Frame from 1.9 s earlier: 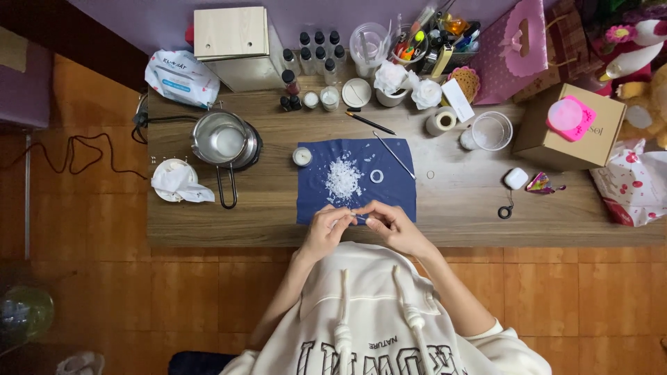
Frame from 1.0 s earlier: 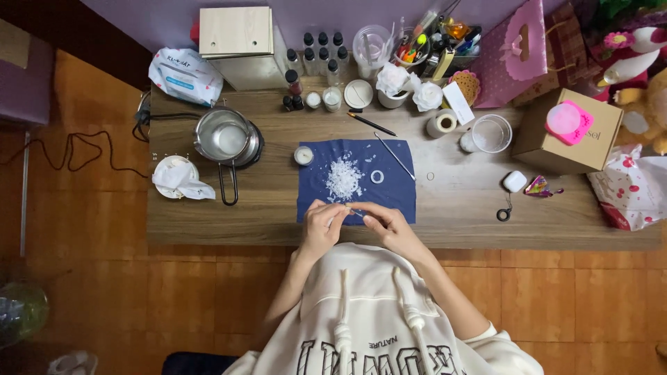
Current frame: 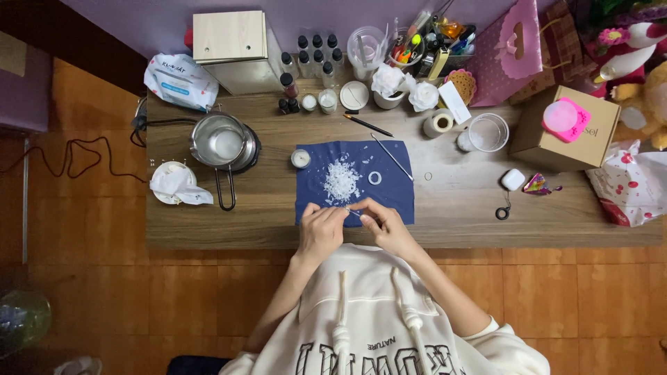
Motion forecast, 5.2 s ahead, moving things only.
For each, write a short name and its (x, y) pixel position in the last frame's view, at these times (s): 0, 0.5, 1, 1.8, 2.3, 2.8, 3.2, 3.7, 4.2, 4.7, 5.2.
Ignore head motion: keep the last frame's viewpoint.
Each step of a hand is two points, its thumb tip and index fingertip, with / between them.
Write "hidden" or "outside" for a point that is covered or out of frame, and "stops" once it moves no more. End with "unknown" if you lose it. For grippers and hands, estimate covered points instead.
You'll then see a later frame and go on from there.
small white wax piece: (346, 208) (346, 205) (343, 208) (337, 212) (335, 210) (334, 199) (334, 204) (335, 199) (333, 210) stops
thin metal carving tool: (367, 219) (366, 217) (366, 219) (365, 224) (363, 226) (367, 216) (379, 214) (368, 215) (366, 217) stops
left hand: (345, 212)/(349, 217) (348, 206)/(350, 212) (348, 209)/(349, 214) (345, 214)/(346, 215) (342, 208)/(346, 212) (335, 201)/(338, 195) (336, 206)/(341, 199) (335, 204)/(336, 189) (330, 212)/(329, 205) (327, 207)/(328, 207) (326, 202)/(328, 202)
right hand: (363, 217)/(351, 210) (362, 213)/(352, 202) (363, 211)/(349, 204) (361, 218)/(349, 210) (357, 218)/(346, 208) (362, 206)/(354, 192) (375, 194)/(368, 180) (362, 214)/(355, 206) (374, 226)/(371, 224) (367, 222)/(362, 218) (360, 220)/(360, 220)

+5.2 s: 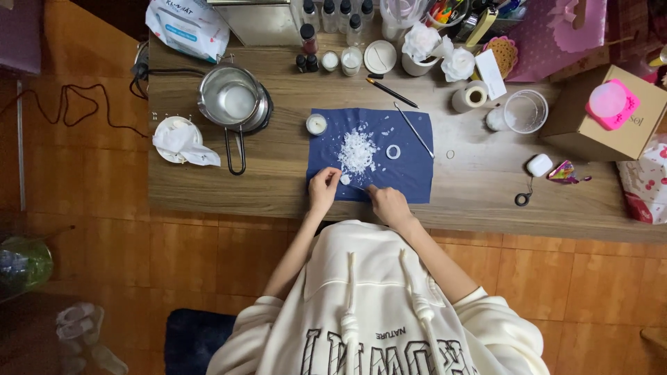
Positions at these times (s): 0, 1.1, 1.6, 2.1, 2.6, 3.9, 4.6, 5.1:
small white wax piece: (345, 179) (345, 180) (338, 180) (331, 179) (337, 179) (337, 179) (337, 180) (331, 185)
left hand: (339, 173)/(340, 173) (336, 176)/(342, 175) (340, 184)/(336, 178) (331, 184)/(326, 179) (338, 182)/(333, 177) (336, 180)/(333, 181) (336, 181)/(332, 182) (330, 186)/(326, 186)
right hand: (373, 195)/(372, 195) (379, 191)/(377, 189) (375, 195)/(372, 193) (368, 188)/(369, 188) (361, 188)/(362, 188) (356, 205)/(359, 192) (357, 195)/(357, 193) (369, 196)/(368, 185)

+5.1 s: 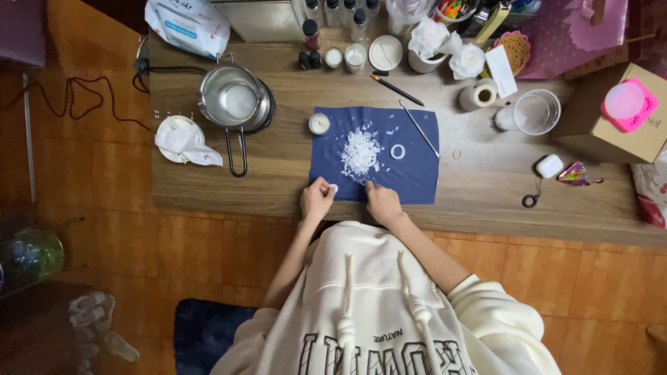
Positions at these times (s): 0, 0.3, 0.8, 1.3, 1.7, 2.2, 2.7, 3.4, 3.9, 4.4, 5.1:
small white wax piece: (333, 189) (337, 183) (341, 181) (345, 182) (352, 178) (351, 181) (343, 177) (347, 186) (349, 188) (355, 197) (359, 201)
thin metal carving tool: (378, 194) (378, 197) (380, 199) (393, 199) (389, 200) (384, 203) (383, 206) (382, 212) (389, 215) (395, 221) (403, 219)
left hand: (333, 189)/(328, 189) (334, 184)/(332, 181) (353, 178)/(351, 177) (355, 183)/(352, 170) (360, 181)/(356, 170) (350, 175)/(361, 176) (350, 179)/(353, 171) (355, 190)/(359, 178) (367, 199)/(358, 189) (373, 207)/(362, 199) (376, 207)/(367, 206)
right hand: (373, 199)/(371, 188) (369, 196)/(368, 188) (366, 193)/(365, 187) (381, 194)/(381, 190) (376, 191)/(373, 194) (373, 196)/(369, 199) (373, 199)/(368, 202) (373, 205)/(369, 206) (376, 206)/(369, 208) (379, 210)/(373, 213) (383, 212)/(380, 212)

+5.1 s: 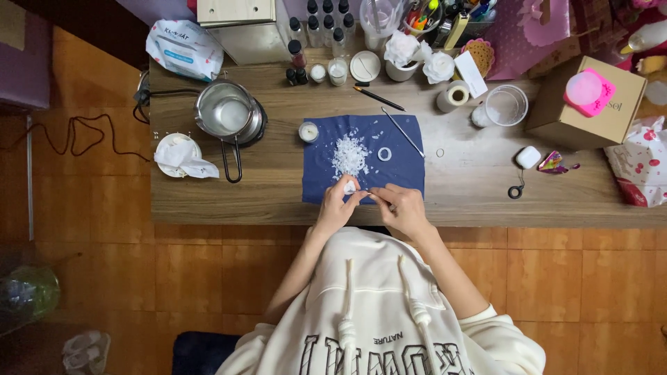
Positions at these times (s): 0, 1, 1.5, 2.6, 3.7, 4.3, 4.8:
thin metal carving tool: (393, 201) (401, 193) (392, 182) (349, 163) (358, 164) stops
left hand: (366, 191)/(358, 192) (365, 194)/(348, 207) (355, 175)/(349, 191) (334, 160)/(334, 178) (341, 161)/(339, 180) stops
right hand: (373, 196)/(371, 196) (386, 194)/(375, 194) (373, 177)/(367, 177) (435, 40)/(436, 40) (446, 39)/(447, 41) (446, 43)/(448, 44) (447, 47)/(451, 45)

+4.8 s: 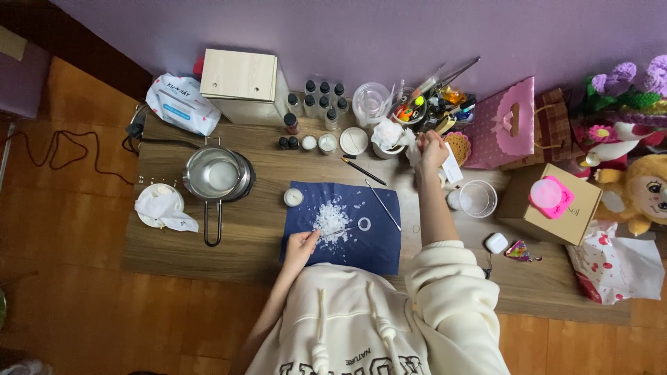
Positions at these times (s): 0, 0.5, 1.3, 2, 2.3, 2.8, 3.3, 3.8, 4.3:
thin metal carving tool: (333, 233) (331, 249) (369, 265) (377, 276) (375, 279) (374, 271) (365, 274) (367, 272) (370, 273)
left hand: (318, 230)/(316, 247) (334, 242)/(329, 256) (331, 261)/(328, 243) (332, 258)/(340, 250) (328, 254)/(338, 255) (319, 247)/(325, 237) (315, 243)/(328, 241) (328, 257)/(332, 241) (334, 264)/(334, 249)
right hand: (427, 133)/(430, 131) (345, 236)/(346, 232) (356, 256)/(350, 256) (350, 266)/(346, 259) (351, 266)/(334, 259) (355, 253)/(345, 237) (338, 263)/(334, 263) stops

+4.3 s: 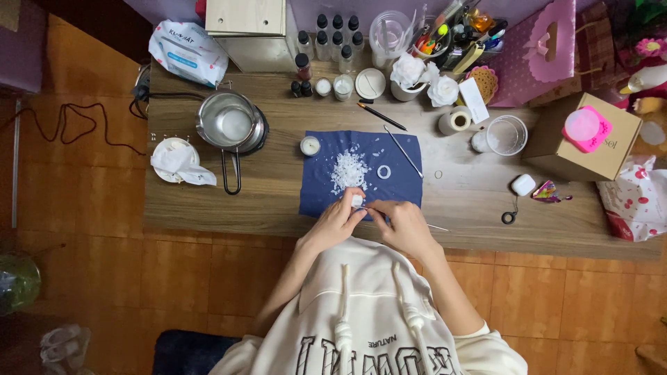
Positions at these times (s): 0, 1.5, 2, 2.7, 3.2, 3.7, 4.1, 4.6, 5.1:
small white wax piece: (356, 201) (353, 202) (352, 203) (351, 214) (347, 218) (345, 209) (347, 201) (344, 194) (353, 195)
thin metal carving tool: (403, 218) (400, 225) (402, 225) (403, 232) (402, 233) (393, 226) (386, 219) (387, 215) (398, 218)
left hand: (364, 211)/(363, 196) (364, 208)/(363, 195) (359, 210)/(362, 195) (354, 221)/(359, 213) (350, 219)/(357, 222) (340, 200)/(356, 213) (338, 191)/(360, 203) (337, 194)/(348, 182) (355, 201)/(355, 185)
right hand: (371, 212)/(368, 210) (375, 216)/(368, 214) (374, 215)/(371, 214) (380, 228)/(373, 222) (379, 232)/(370, 227) (375, 219)/(363, 220) (362, 210)/(357, 208) (362, 207)/(372, 215) (370, 205)/(369, 208)

